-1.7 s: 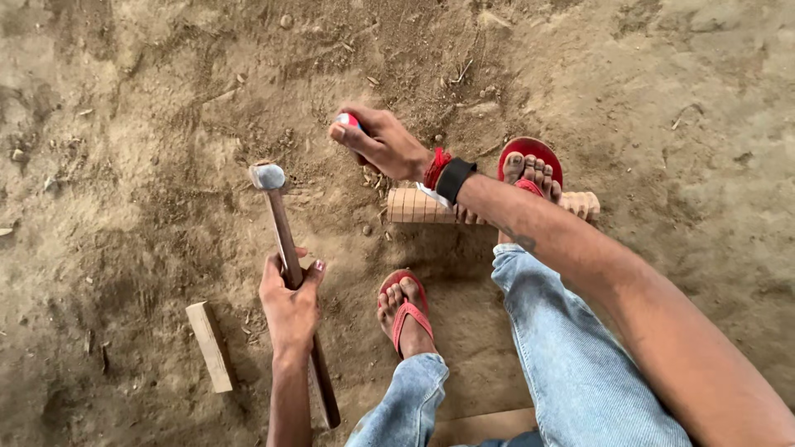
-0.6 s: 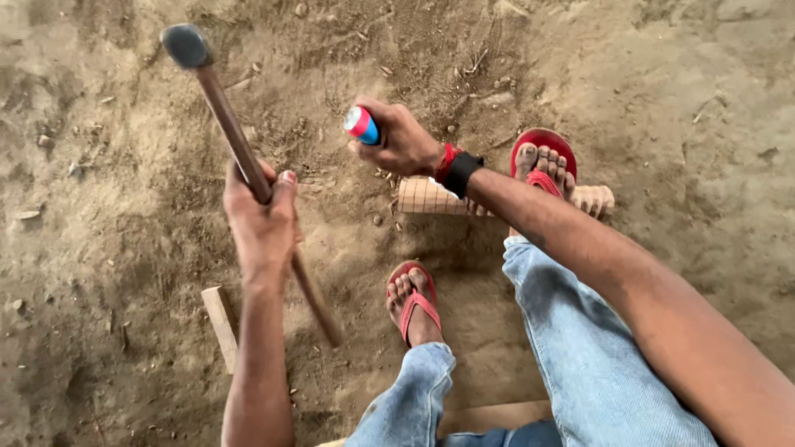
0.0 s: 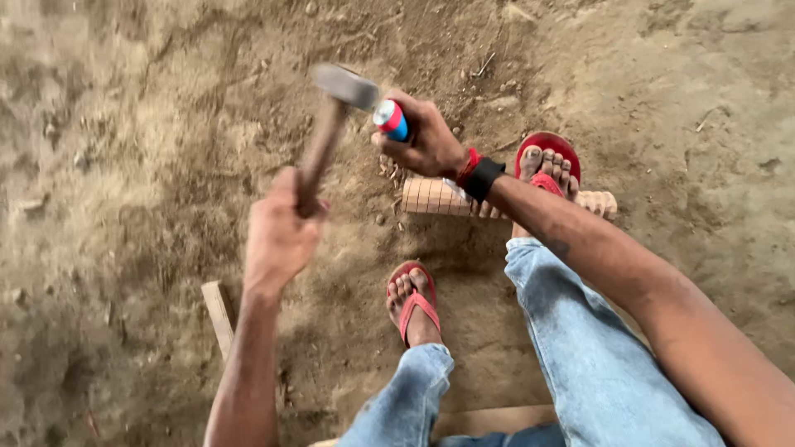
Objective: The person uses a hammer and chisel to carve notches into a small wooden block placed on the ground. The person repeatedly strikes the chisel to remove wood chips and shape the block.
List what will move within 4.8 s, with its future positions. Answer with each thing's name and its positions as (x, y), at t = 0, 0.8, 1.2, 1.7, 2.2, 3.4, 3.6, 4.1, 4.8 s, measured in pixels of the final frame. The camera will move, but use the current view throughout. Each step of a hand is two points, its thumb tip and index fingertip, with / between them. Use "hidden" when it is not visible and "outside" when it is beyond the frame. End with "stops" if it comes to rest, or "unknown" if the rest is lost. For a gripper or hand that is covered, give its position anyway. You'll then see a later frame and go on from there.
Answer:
hammer with wooden handle: (316, 161) (366, 174) (332, 165) (355, 230) (316, 184) (341, 241) (344, 260) (337, 283) (378, 254)
chisel with pink and blue handle: (410, 143) (462, 185) (425, 185) (430, 193) (481, 111) (434, 180) (440, 199) (430, 233) (437, 242)
left hand: (314, 200)/(310, 195) (359, 222)/(350, 212) (329, 225)/(322, 218) (344, 257)/(339, 242) (312, 227)/(299, 216) (349, 274)/(338, 270) (356, 293)/(343, 289) (355, 304)/(344, 300) (379, 287)/(373, 275)
right hand: (379, 141)/(379, 127) (435, 179)/(435, 157) (400, 180)/(404, 165) (408, 191)/(407, 157) (455, 75)/(464, 93) (398, 161)/(403, 152) (405, 179)/(409, 169) (405, 225)/(404, 216) (410, 236)/(409, 222)

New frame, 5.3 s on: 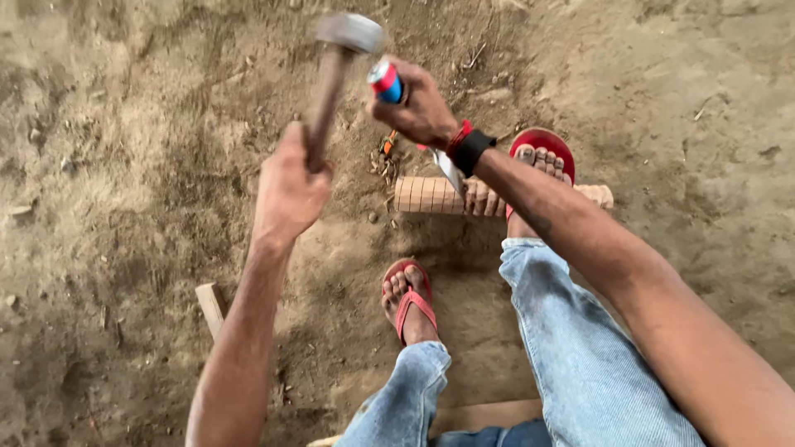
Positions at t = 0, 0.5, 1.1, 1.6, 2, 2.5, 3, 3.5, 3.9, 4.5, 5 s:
hammer with wooden handle: (323, 118) (348, 132) (357, 163) (378, 135) (369, 166) (302, 156) (294, 168) (274, 173) (264, 173) (267, 154) (277, 131)
chisel with pink and blue handle: (410, 122) (426, 136) (442, 149) (453, 159) (473, 137) (524, 79) (417, 112) (396, 108) (377, 120) (361, 118) (366, 98)
left hand: (322, 166)/(316, 152) (334, 172)/(332, 157) (344, 194)/(344, 179) (358, 190)/(360, 178) (357, 196)/(357, 177) (312, 193)/(297, 183) (319, 190)/(300, 183) (298, 191)/(282, 180) (293, 188)/(275, 180) (293, 172)/(285, 161) (281, 153)/(273, 139)
right hand: (375, 104)/(376, 92) (393, 116)/(400, 101) (411, 130)/(416, 113) (424, 138)/(430, 124) (445, 110)/(445, 88) (514, 29)/(517, 21) (376, 97)/(386, 91) (356, 94)/(365, 86) (337, 127)/(337, 115) (329, 122)/(326, 110) (333, 107)/(337, 95)

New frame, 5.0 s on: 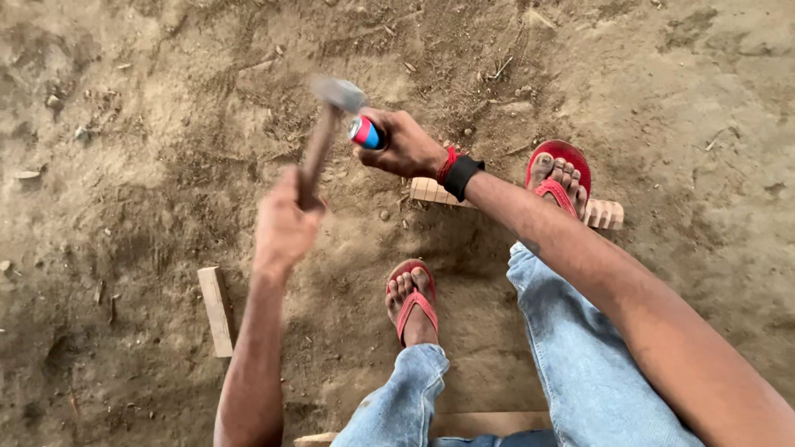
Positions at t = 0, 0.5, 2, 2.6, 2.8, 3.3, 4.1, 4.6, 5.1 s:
hammer with wooden handle: (311, 174) (248, 134) (346, 135) (401, 183) (353, 169) (356, 205) (366, 179) (355, 189) (391, 209)
chisel with pink and blue handle: (395, 149) (406, 133) (465, 137) (501, 143) (596, 96) (472, 120) (446, 165) (448, 173) (474, 185)
left hand: (311, 194)/(306, 181) (294, 163)/(284, 151) (351, 182)/(343, 177) (389, 208)/(381, 199) (361, 203)/(347, 195) (365, 234)/(352, 227) (376, 207)/(365, 197) (366, 217)/(360, 206) (382, 235)/(377, 220)
right hand: (364, 154)/(369, 143) (371, 137)/(379, 126) (427, 139)/(442, 129) (467, 138)/(470, 128) (588, 72)/(598, 61) (440, 90)/(449, 87) (413, 155)/(413, 145) (413, 165)/(417, 155) (443, 174)/(437, 157)

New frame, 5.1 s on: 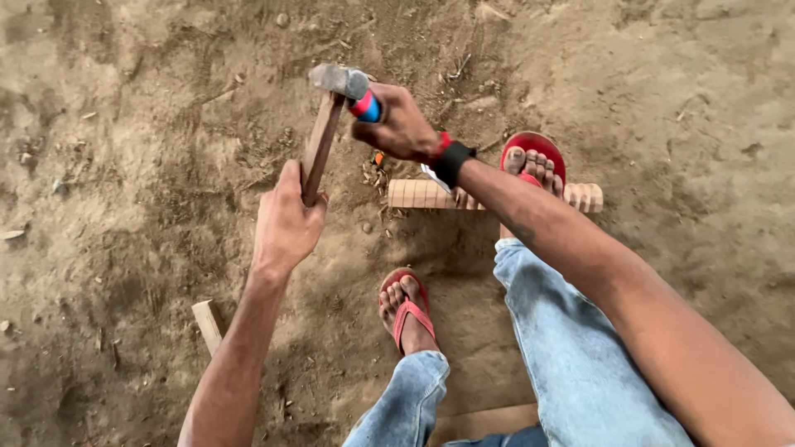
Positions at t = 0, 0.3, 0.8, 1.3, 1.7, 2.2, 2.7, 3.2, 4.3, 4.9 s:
hammer with wooden handle: (313, 168) (331, 167) (293, 143) (342, 164) (349, 154) (296, 158) (265, 228) (264, 253) (250, 224) (302, 216)
chisel with pink and blue handle: (395, 134) (406, 139) (416, 136) (421, 142) (432, 135) (507, 48) (387, 169) (364, 171) (354, 140) (359, 121)
left hand: (308, 194)/(301, 181) (321, 195)/(312, 179) (312, 175)/(301, 164) (325, 189)/(324, 174) (335, 185)/(334, 170) (297, 201)/(286, 188) (292, 245)/(272, 235) (292, 260)/(273, 255) (287, 226)/(276, 229) (313, 222)/(298, 215)
right hand: (361, 127)/(353, 111) (372, 133)/(368, 114) (373, 126)/(385, 117) (391, 131)/(378, 99) (406, 120)/(403, 92) (498, 0)/(503, 26) (340, 190)/(347, 173) (321, 196)/(332, 175) (312, 167)/(326, 141) (321, 147)/(319, 124)

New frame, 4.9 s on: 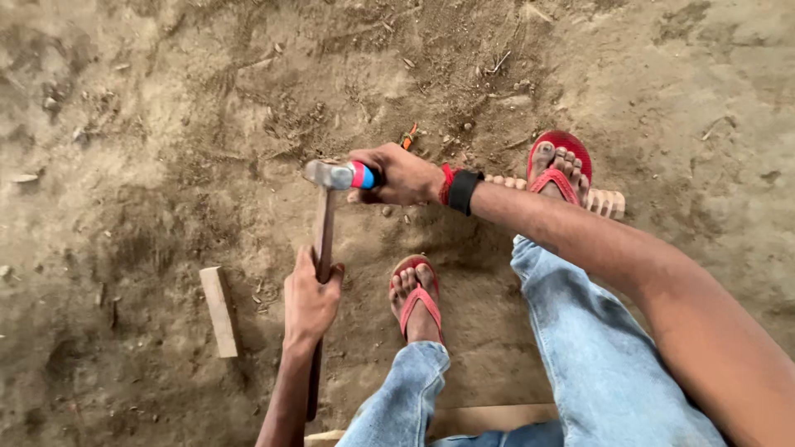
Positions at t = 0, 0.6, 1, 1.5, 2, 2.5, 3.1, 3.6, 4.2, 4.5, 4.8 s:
hammer with wooden handle: (322, 255) (278, 249) (299, 245) (361, 254) (354, 260) (375, 242) (362, 247) (372, 245) (446, 245) (560, 234) (465, 217)
chisel with pink and blue handle: (388, 180) (397, 178) (403, 173) (427, 177) (449, 184) (560, 168) (585, 182) (568, 187) (547, 209) (574, 200) (563, 195)
left hand: (331, 261)/(318, 254) (320, 251)/(314, 246) (333, 246)/(323, 243) (363, 266)/(353, 266) (362, 274)/(345, 274) (376, 268)/(363, 243) (376, 264)/(361, 259) (382, 268)/(369, 257) (428, 269)/(427, 226) (510, 241)/(525, 212) (497, 210)/(515, 191)
right hand: (351, 201)/(350, 177) (358, 203)/(369, 182) (368, 200)/(374, 181) (400, 202)/(394, 176) (434, 209)/(418, 183) (529, 182)/(536, 174) (612, 171)/(620, 166) (599, 173)/(596, 174) (545, 216)/(570, 191) (544, 200)/(554, 198) (543, 194)/(559, 192)

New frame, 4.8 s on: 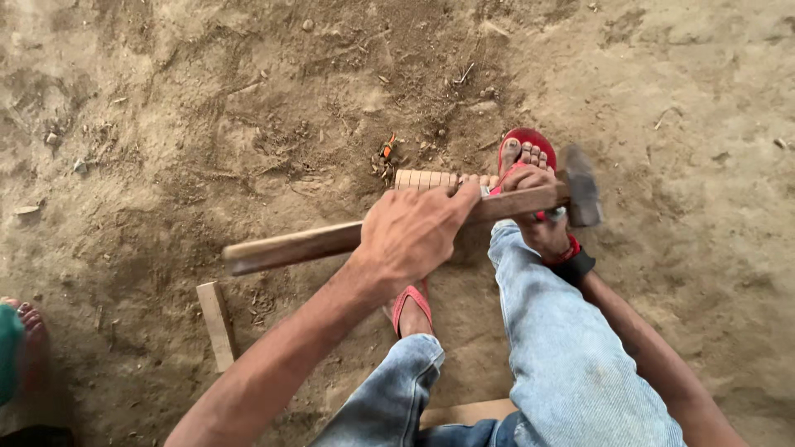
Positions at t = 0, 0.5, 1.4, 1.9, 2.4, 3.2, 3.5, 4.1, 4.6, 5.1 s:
hammer with wooden handle: (429, 221) (469, 221) (409, 161) (409, 168) (401, 159) (414, 143) (380, 120) (377, 152) (387, 165) (395, 173)
chisel with pink and blue handle: (519, 199) (517, 189) (532, 157) (532, 147) (506, 136) (512, 121) (531, 118) (515, 149) (516, 156) (510, 164)
left hand: (455, 214)/(469, 195) (476, 214)/(483, 201) (396, 188)/(389, 165) (397, 195)/(389, 170) (395, 174)/(384, 155) (409, 140)/(413, 129) (372, 148)/(361, 122) (369, 180)/(358, 157) (386, 190)/(372, 164) (393, 195)/(382, 171)
right hand: (502, 199)/(516, 196) (512, 183)/(525, 189) (562, 129)/(562, 135) (553, 119)/(559, 122) (506, 118)/(503, 117) (519, 109)/(530, 80) (564, 84)/(555, 102) (529, 124)/(530, 133) (534, 132)/(539, 136) (521, 146)/(525, 150)

